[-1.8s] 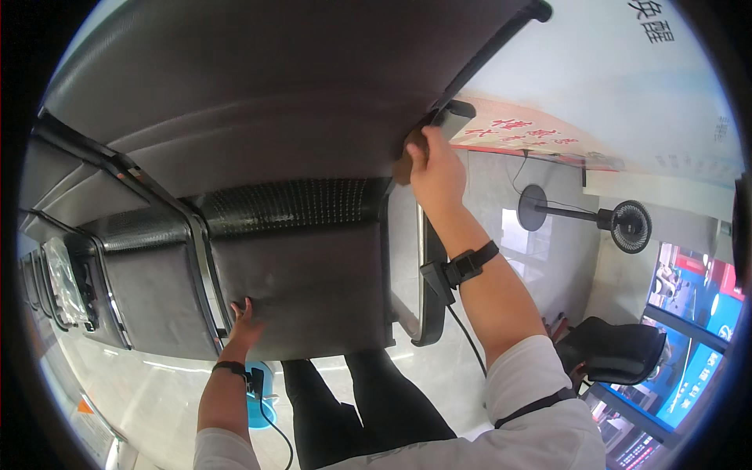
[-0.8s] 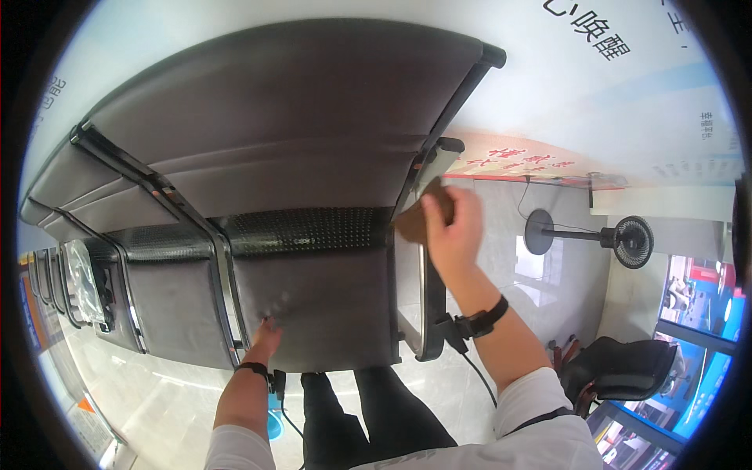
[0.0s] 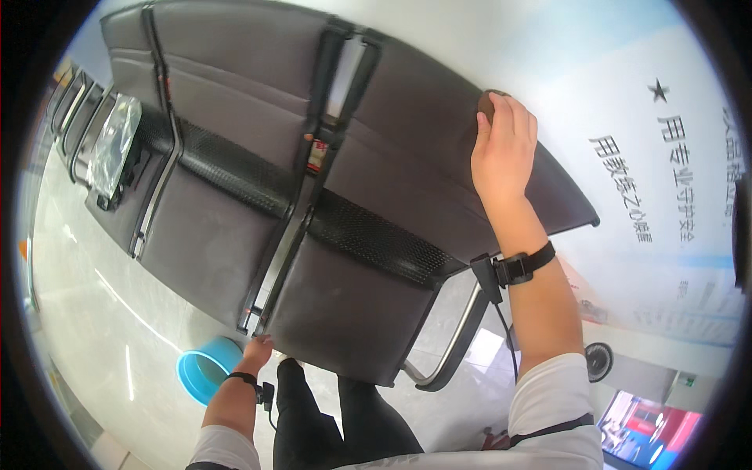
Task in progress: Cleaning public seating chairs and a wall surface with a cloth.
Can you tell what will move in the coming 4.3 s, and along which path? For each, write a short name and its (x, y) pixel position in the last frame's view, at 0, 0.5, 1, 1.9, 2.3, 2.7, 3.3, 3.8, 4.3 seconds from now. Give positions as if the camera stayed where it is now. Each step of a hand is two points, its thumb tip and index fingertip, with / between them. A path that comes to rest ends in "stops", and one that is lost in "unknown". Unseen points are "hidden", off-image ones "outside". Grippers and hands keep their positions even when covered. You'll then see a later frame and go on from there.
brown cleaning cloth: (489, 103) (304, 114) (217, 369) (209, 365) (212, 358) (223, 364) (216, 365) (212, 365) (213, 380)
left hand: (271, 341)/(270, 336) (232, 360)/(236, 357) (224, 383)/(201, 356) (198, 371)/(210, 370) (228, 366)/(218, 360) (231, 372)/(232, 368) (206, 364)/(206, 360) (219, 377)/(219, 374) (218, 394)/(217, 390)
right hand: (483, 115)/(495, 98) (303, 100)/(300, 88) (211, 355)/(212, 352) (273, 387)/(275, 387) (277, 383)/(279, 384) (281, 381)/(282, 382) (276, 381)/(277, 382) (278, 388)/(279, 385) (231, 391)/(213, 373)

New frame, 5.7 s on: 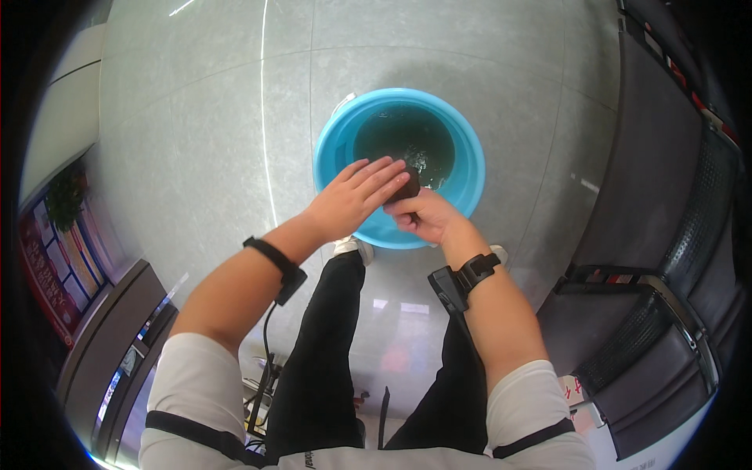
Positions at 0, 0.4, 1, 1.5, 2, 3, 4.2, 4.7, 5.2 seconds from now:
brown cleaning cloth: (405, 188) (406, 187) hidden hidden (383, 199) hidden (560, 275) outside hidden
left hand: (374, 199)/(402, 176) (396, 196)/(415, 176) (392, 193)/(392, 191) (387, 198)/(389, 195) (363, 198)/(378, 177) (390, 196)/(389, 194) (181, 278)/(181, 265) (179, 336)/(183, 338) (139, 328)/(144, 326)
right hand: (389, 208)/(391, 199) (383, 213)/(389, 206) (397, 198)/(403, 195) (404, 191)/(404, 189) (370, 232)/(386, 219) (401, 203)/(405, 205) (542, 283)/(550, 266) (647, 388)/(652, 359) unknown

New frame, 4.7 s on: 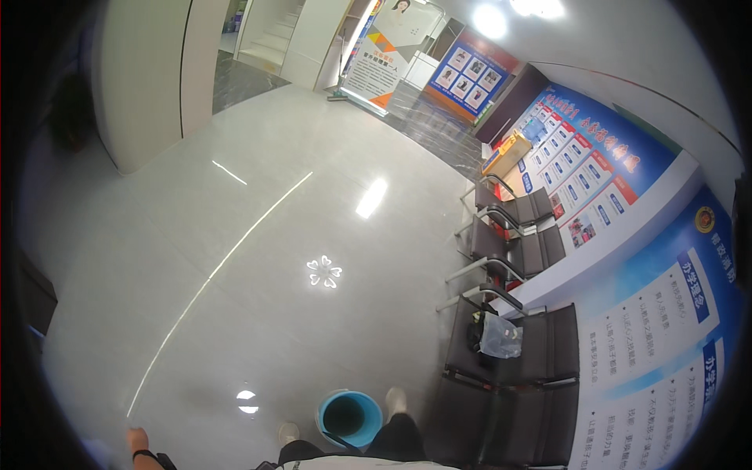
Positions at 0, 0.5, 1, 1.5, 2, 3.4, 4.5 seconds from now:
brown cleaning cloth: (405, 369) (392, 280) (381, 199) (403, 166) (417, 145) (338, 69) (266, 41)
left hand: (139, 427)/(139, 431) (146, 399)/(145, 402) (183, 343)/(187, 354) (219, 159)/(210, 156) (267, 136)/(264, 140) (266, 98)/(266, 102) (201, 58)/(200, 60)
right hand: (455, 448)/(456, 448) (440, 368)/(443, 371) (378, 201)/(381, 205) (430, 248)/(428, 256) (416, 142)/(417, 144) (339, 67)/(339, 68) (267, 40)/(268, 40)

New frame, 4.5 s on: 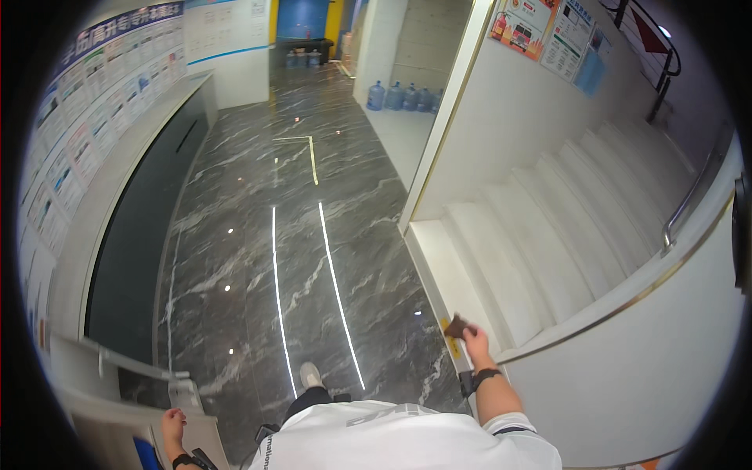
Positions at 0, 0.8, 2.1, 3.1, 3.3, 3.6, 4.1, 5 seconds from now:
brown cleaning cloth: (458, 328) (406, 204) (413, 91) (495, 76) (504, 69) (504, 59) (502, 61) (484, 81)
left hand: (178, 413)/(180, 412) (263, 154)/(263, 153) (413, 89)/(414, 91) (497, 77)/(500, 79) (508, 67)/(513, 68) (508, 61)/(512, 62) (517, 85)/(518, 85) (498, 112)/(499, 113)
right hand: (463, 330)/(466, 325) (401, 206)/(407, 202) (420, 92)/(421, 91) (495, 73)/(495, 71) (505, 59)/(505, 58) (506, 46)/(505, 42) (503, 64)/(505, 55) (482, 75)/(486, 77)

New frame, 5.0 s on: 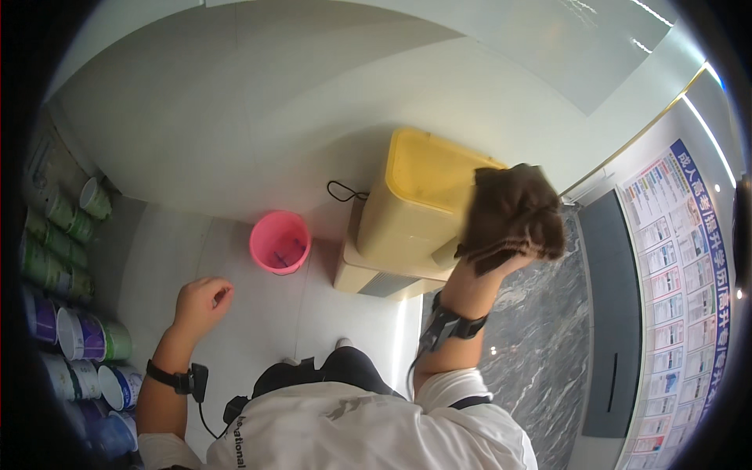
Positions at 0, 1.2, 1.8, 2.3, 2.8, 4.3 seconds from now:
brown cleaning cloth: (511, 215) (424, 207) (393, 296) (315, 334) (344, 345) (607, 40)
left hand: (230, 293)/(227, 289) (146, 336)/(145, 333) (357, 342)/(334, 301) (322, 367)/(248, 345) (276, 413)/(260, 387) (77, 337)/(72, 324)
right hand: (553, 208)/(532, 192) (400, 190)/(426, 152) (435, 276)/(382, 256) (332, 303)/(287, 308) (371, 308)/(329, 326) (568, 5)/outside

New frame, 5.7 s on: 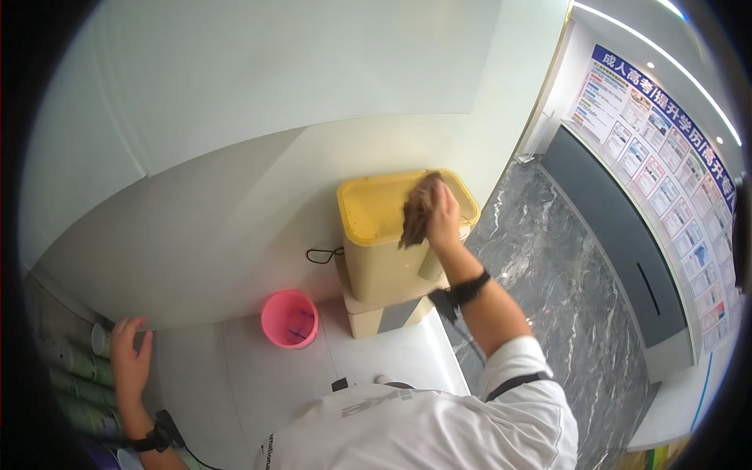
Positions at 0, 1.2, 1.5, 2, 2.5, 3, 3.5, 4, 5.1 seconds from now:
brown cleaning cloth: (419, 210) (481, 241) (376, 253) (246, 282) (315, 140) (276, 87) (114, 162) (80, 198) (73, 185)
left hand: (146, 337)/(140, 323) (304, 310)/(304, 290) (371, 294)/(367, 271) (276, 313)/(264, 295) (135, 323)/(130, 314) (125, 386)/(124, 385) (139, 417)/(139, 416) (140, 435)/(140, 438) (135, 464)/(138, 466)
right hand: (436, 185)/(422, 184) (505, 236)/(488, 222) (400, 235)/(368, 231) (285, 272)/(252, 269) (333, 118)/(313, 119) (258, 81)/(279, 58) (105, 163)/(104, 142) (81, 210)/(70, 201) (77, 210)/(85, 184)

